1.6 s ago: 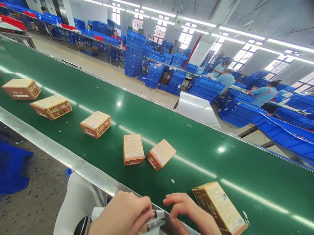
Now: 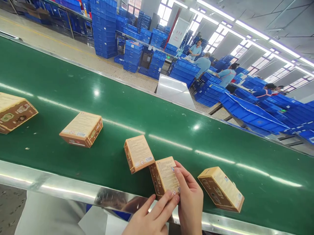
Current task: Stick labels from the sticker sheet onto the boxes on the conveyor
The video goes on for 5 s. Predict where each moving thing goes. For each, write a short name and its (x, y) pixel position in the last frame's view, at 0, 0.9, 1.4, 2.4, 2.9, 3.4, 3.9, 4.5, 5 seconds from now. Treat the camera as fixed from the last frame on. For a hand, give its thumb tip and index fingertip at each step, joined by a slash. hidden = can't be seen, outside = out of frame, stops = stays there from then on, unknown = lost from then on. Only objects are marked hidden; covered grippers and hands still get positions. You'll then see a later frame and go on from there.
white sticker sheet: (114, 226) (129, 221) (139, 218) (165, 227) (175, 227) (165, 218) (151, 229) (160, 226) (174, 218)
tan and brown box: (165, 178) outside stops
tan and brown box: (139, 153) (152, 159) (158, 163) (177, 168) (182, 170) (295, 200) stops
small holographic label: (174, 169) (210, 179) (237, 186) (237, 186) (237, 186) (237, 186) (237, 186) hidden hidden
small holographic label: hidden hidden hidden (193, 162) (198, 164) (218, 171) (248, 180) stops
right hand: (176, 168)/(172, 170) (153, 159)/(158, 144) (153, 204)/(146, 206) (186, 158)/(180, 158) (192, 160)/(192, 161) (177, 154)/(176, 147) (163, 199)/(157, 194) (181, 209)/(174, 215) (188, 154)/(180, 154)

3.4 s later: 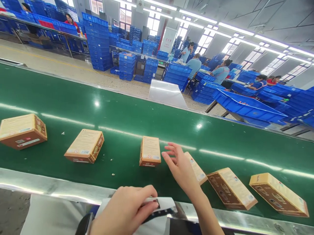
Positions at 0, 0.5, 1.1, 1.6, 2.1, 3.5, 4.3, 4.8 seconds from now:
white sticker sheet: (157, 214) (139, 222) (149, 220) (168, 215) (174, 221) (158, 216) (174, 224) (183, 204)
small holographic label: (194, 161) (214, 165) (214, 165) (214, 165) (214, 165) hidden hidden hidden
small holographic label: hidden hidden hidden (175, 154) (181, 156) (210, 161) hidden hidden
small holographic label: hidden hidden hidden hidden hidden hidden (189, 156) (201, 155)
left hand: (150, 205)/(152, 209) (133, 210)/(132, 221) (146, 203)/(145, 219) (169, 202)/(164, 206) (176, 204)/(171, 205) (162, 205)/(155, 213) (173, 211)/(171, 214) (170, 200)/(170, 205)
right hand: (166, 152)/(167, 146) (149, 193)/(145, 190) (167, 202)/(161, 208) (176, 151)/(172, 152) (181, 153)/(184, 156) (183, 200)/(174, 206) (189, 157)/(187, 158) (199, 156)/(200, 154)

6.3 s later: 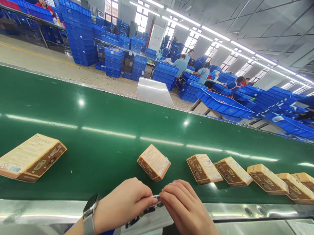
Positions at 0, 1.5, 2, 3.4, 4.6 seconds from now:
white sticker sheet: (150, 215) (173, 210) (144, 225) (135, 226) (115, 229)
small holographic label: hidden hidden hidden (138, 158) (159, 162)
left hand: (157, 200)/(137, 206) (170, 199)/(165, 201) (136, 216)/(129, 225) (128, 224)/(124, 225) (112, 217)/(107, 231)
right hand: (168, 197)/(159, 201) (185, 153)/(184, 152) (149, 211)/(151, 220) (137, 155)/(142, 161) (129, 208)/(122, 202)

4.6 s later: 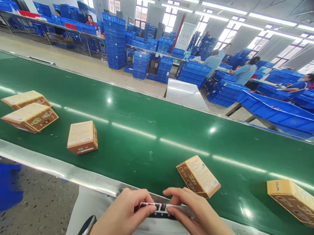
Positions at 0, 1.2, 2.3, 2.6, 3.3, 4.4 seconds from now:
white sticker sheet: (158, 219) (126, 198) (137, 201) (132, 204) (113, 201) (130, 196)
small holographic label: hidden (112, 137) (123, 147) stops
small holographic label: hidden hidden hidden hidden (127, 151) (128, 138)
left hand: (154, 207)/(148, 217) (116, 189)/(116, 194) (134, 195)/(134, 201) (129, 196)/(131, 206) (102, 182)/(97, 198) (125, 186)/(120, 195)
right hand: (170, 204)/(164, 197) (121, 135)/(124, 141) (138, 171)/(136, 172) (135, 192)/(129, 191) (130, 157)/(130, 154) (128, 136)/(131, 139)

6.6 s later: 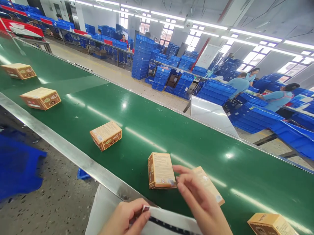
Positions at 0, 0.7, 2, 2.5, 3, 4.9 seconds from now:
white sticker sheet: (164, 223) (175, 232) (157, 215) (151, 225) (157, 225) hidden
tan and brown box: (161, 170) (176, 178) (219, 205) stops
small holographic label: (177, 179) (184, 171) (235, 203) (235, 203) (235, 203) hidden
small holographic label: hidden hidden hidden (164, 142) (167, 157) (229, 184)
left hand: (152, 209)/(147, 224) (167, 221)/(170, 229) (160, 214)/(149, 218) (137, 214)/(143, 221) (148, 213)/(153, 217) unknown
right hand: (176, 183)/(174, 188) (185, 168)/(182, 174) (170, 208)/(160, 210) (164, 152)/(163, 146) (165, 153)/(167, 161) unknown

